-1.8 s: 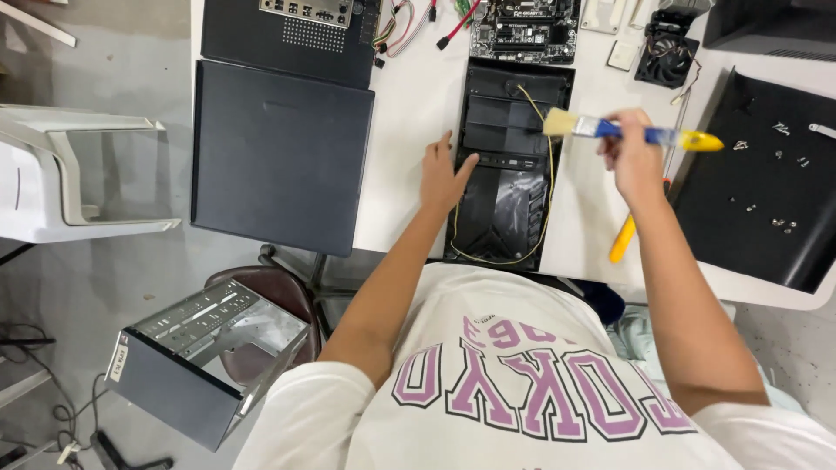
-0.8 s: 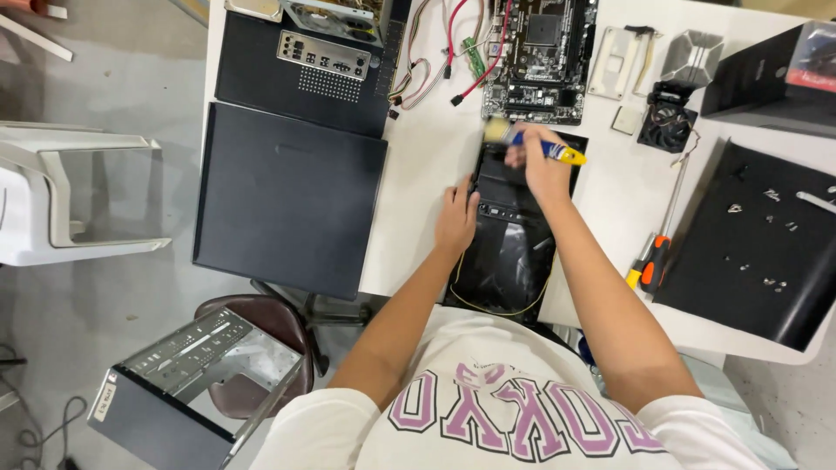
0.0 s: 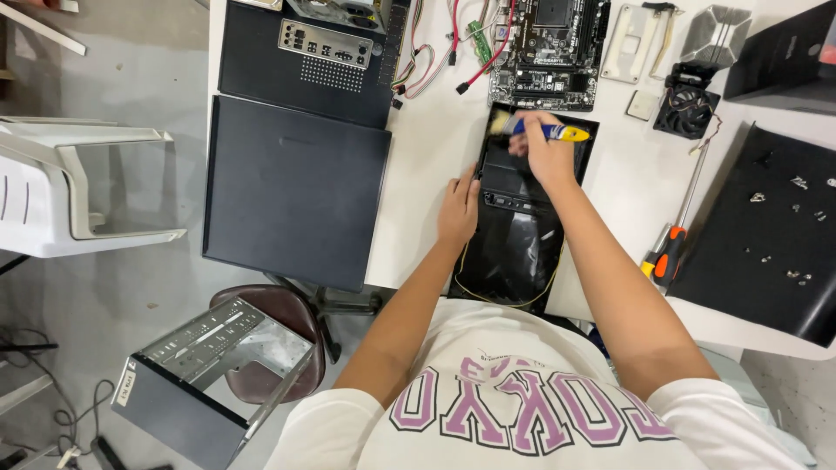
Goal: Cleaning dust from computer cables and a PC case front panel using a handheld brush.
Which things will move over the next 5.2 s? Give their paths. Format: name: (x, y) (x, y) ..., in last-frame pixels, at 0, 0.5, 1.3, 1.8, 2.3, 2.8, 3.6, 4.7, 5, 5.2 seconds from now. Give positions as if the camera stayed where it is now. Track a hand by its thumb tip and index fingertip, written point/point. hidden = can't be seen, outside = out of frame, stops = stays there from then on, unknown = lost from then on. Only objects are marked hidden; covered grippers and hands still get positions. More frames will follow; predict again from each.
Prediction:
paintbrush with blue and yellow handle: (538, 129) (533, 129) (515, 159) (569, 150) (587, 135) (537, 159) (544, 153) (576, 156) (571, 152) (578, 150)
right hand: (526, 118)/(513, 117) (524, 119)/(515, 113) (497, 154)/(497, 142) (552, 151)/(555, 137) (586, 133)/(592, 131) (534, 161)/(540, 162) (531, 152)/(535, 133) (576, 153)/(581, 144) (564, 159)/(571, 158) (571, 156)/(576, 158)

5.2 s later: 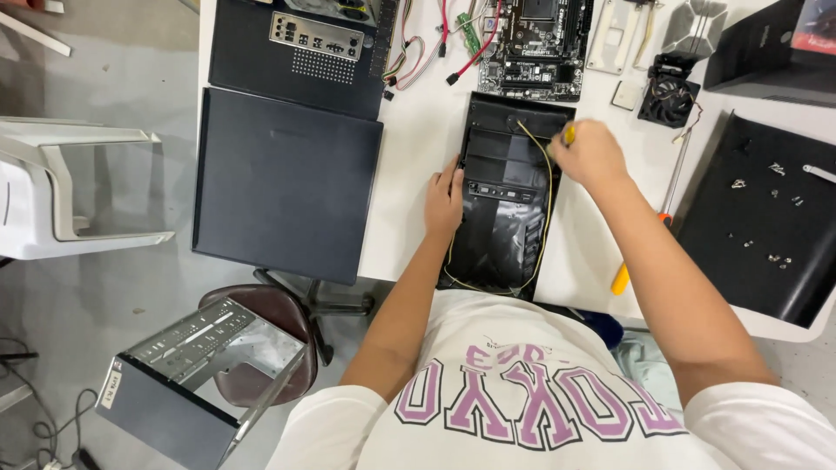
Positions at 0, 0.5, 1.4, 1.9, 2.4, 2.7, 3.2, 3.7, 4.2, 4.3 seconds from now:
paintbrush with blue and yellow handle: (564, 137) (568, 150) (561, 158) (507, 181) (536, 164) (525, 162) (528, 145) (523, 127) (504, 138) (509, 135)
right hand: (558, 143)/(563, 146) (564, 155)/(569, 159) (552, 150)/(552, 152) (486, 180)/(484, 172) (522, 159)/(520, 156) (518, 158)/(516, 160) (520, 140)/(523, 140) (514, 115)/(508, 117) (492, 137)/(488, 143) (495, 138)/(491, 144)

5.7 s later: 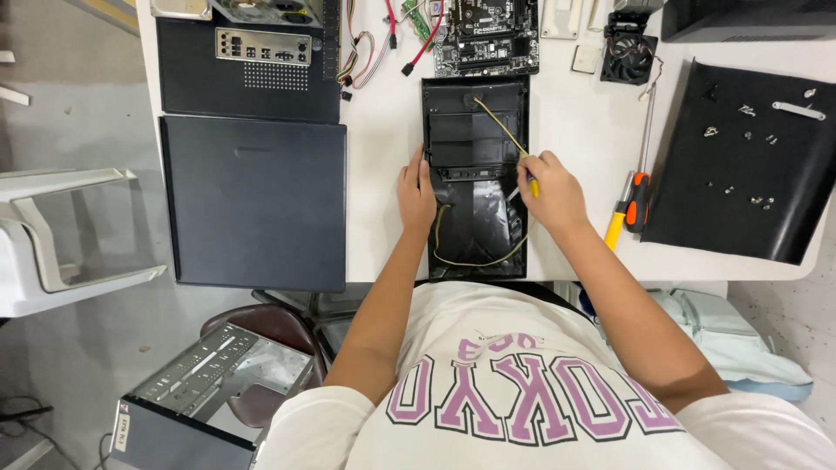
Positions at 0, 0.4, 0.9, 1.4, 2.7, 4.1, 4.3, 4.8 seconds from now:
paintbrush with blue and yellow handle: (530, 180) (499, 257) (465, 223) (474, 244) (530, 257) (599, 237) (651, 241) (526, 216)
black PC case front panel with red accents: (477, 178) (477, 178) (477, 178) (477, 178) (477, 182) (478, 182) (490, 187) (478, 202)
left hand: (421, 163)/(420, 146) (424, 163)/(423, 148) (420, 162)/(419, 148) (422, 161)/(420, 147) (425, 163)/(421, 148) (528, 209)/(519, 203) (467, 204)/(466, 199) (430, 209)/(447, 226)
right hand: (522, 174)/(521, 172) (496, 272)/(495, 266) (444, 226)/(443, 218) (453, 248)/(453, 244) (518, 262)/(517, 258) (591, 243)/(579, 232) (653, 224)/(631, 212) (516, 216)/(499, 204)

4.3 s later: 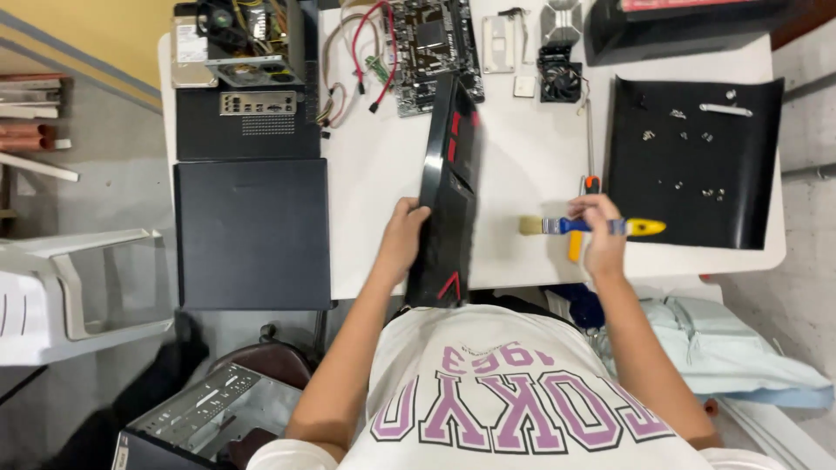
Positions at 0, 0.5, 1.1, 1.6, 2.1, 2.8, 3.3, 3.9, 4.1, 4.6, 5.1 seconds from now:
paintbrush with blue and yellow handle: (590, 226) (466, 206) (434, 277) (449, 193) (424, 205) (502, 117) (507, 131) (484, 271) (487, 193) (431, 197) (396, 215)
black PC case front panel with red accents: (444, 193) (429, 208) (427, 198) (422, 197) (420, 195) (426, 194) (430, 201) (427, 201) stops
left hand: (424, 207)/(426, 206) (390, 212)/(410, 229) (367, 210)/(402, 214) (397, 201)/(387, 188) (378, 193)/(380, 194) (396, 195)/(382, 198) (392, 198)/(386, 205) (392, 198)/(389, 209) (379, 207)/(383, 216) (377, 207)/(384, 216) (369, 205)/(391, 209)
right hand: (588, 209)/(570, 204) (456, 205)/(443, 199) (426, 281)/(404, 263) (446, 197)/(432, 183) (416, 203)/(418, 202) (499, 115)/(505, 121) (500, 127)/(498, 133) (470, 277)/(472, 276) (481, 198)/(476, 179) (425, 198)/(418, 193) (388, 218)/(392, 218)

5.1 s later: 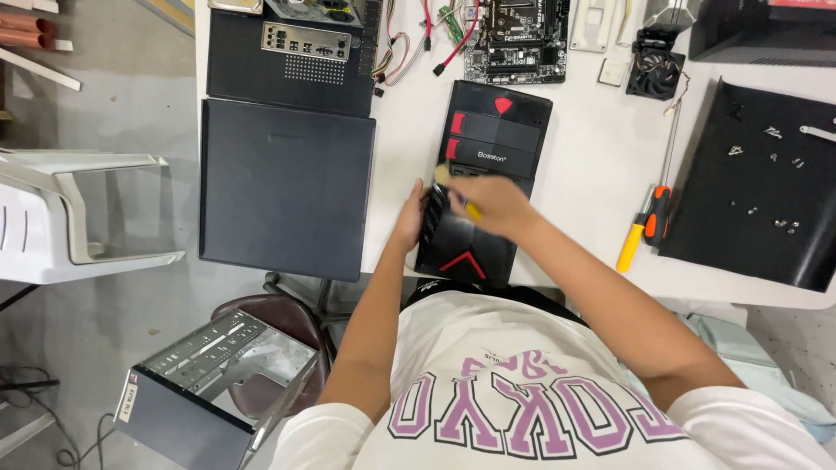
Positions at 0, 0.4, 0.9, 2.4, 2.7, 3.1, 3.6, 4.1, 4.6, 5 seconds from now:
paintbrush with blue and yellow handle: (457, 196) (495, 196) (557, 221) (504, 288) (501, 270) (523, 259) (568, 233) (542, 252) (686, 101) (569, 289)
black PC case front panel with red accents: (483, 181) (482, 180) (483, 183) (481, 181) (481, 180) (482, 182) (527, 158) (533, 191) (548, 203) (551, 204)
left hand: (422, 177)/(441, 183) (435, 172)/(438, 181) (447, 179)/(438, 184) (443, 177)/(438, 183) (444, 177)/(440, 182) (441, 176)/(430, 185) (483, 179)/(474, 160) (558, 211)/(528, 147) (548, 232)/(541, 172) (517, 200)/(542, 177)
right hand: (449, 198)/(450, 197) (484, 199)/(484, 195) (550, 217)/(540, 212) (496, 298)/(496, 286) (495, 281)/(499, 275) (517, 263)/(522, 262) (526, 236)/(544, 223) (513, 251)/(520, 241) (655, 103)/(650, 81) (561, 288)/(539, 282)

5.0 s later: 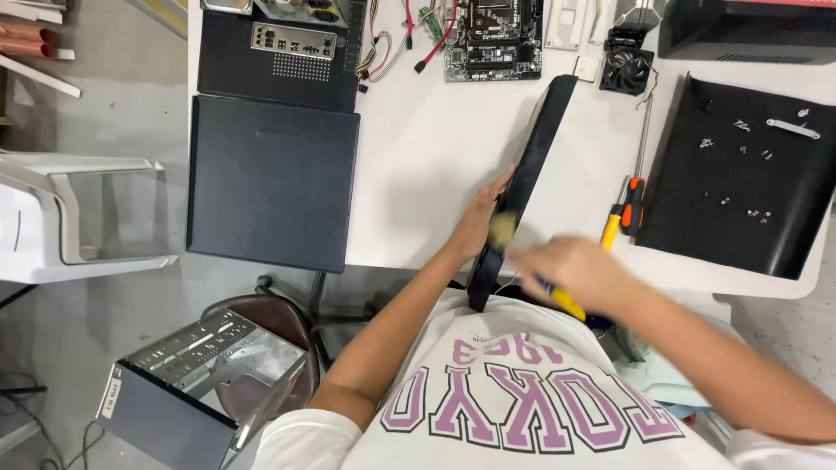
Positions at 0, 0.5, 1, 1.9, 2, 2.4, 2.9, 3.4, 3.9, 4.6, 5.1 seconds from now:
paintbrush with blue and yellow handle: (538, 272) (613, 105) (792, 64) (638, 191) (720, 172) (522, 263) (787, 167) (661, 224) (662, 218) (653, 140) (674, 140)
black PC case front panel with red accents: (521, 192) (520, 198) (572, 150) (545, 178) (532, 186) (560, 203) (556, 206) (557, 196) (550, 171) (517, 157) (518, 161)
left hand: (487, 187)/(514, 168) (517, 194)/(514, 168) (539, 159)/(551, 118) (471, 221)/(457, 196) (471, 210)/(467, 189) (483, 238)/(490, 204) (482, 227)/(479, 204) (479, 225)/(474, 202) (468, 200)/(469, 176) (466, 177)/(455, 165) (466, 180)/(454, 169)
right hand: (531, 271)/(510, 266) (597, 89)/(589, 126) (830, 27)/(780, 43) (575, 172)/(586, 186) (688, 135)/(699, 153) (491, 239)/(503, 224) (790, 131)/(789, 161) (602, 199)/(608, 213) (594, 188)/(592, 212) (606, 116)/(601, 134) (623, 122)/(625, 139)

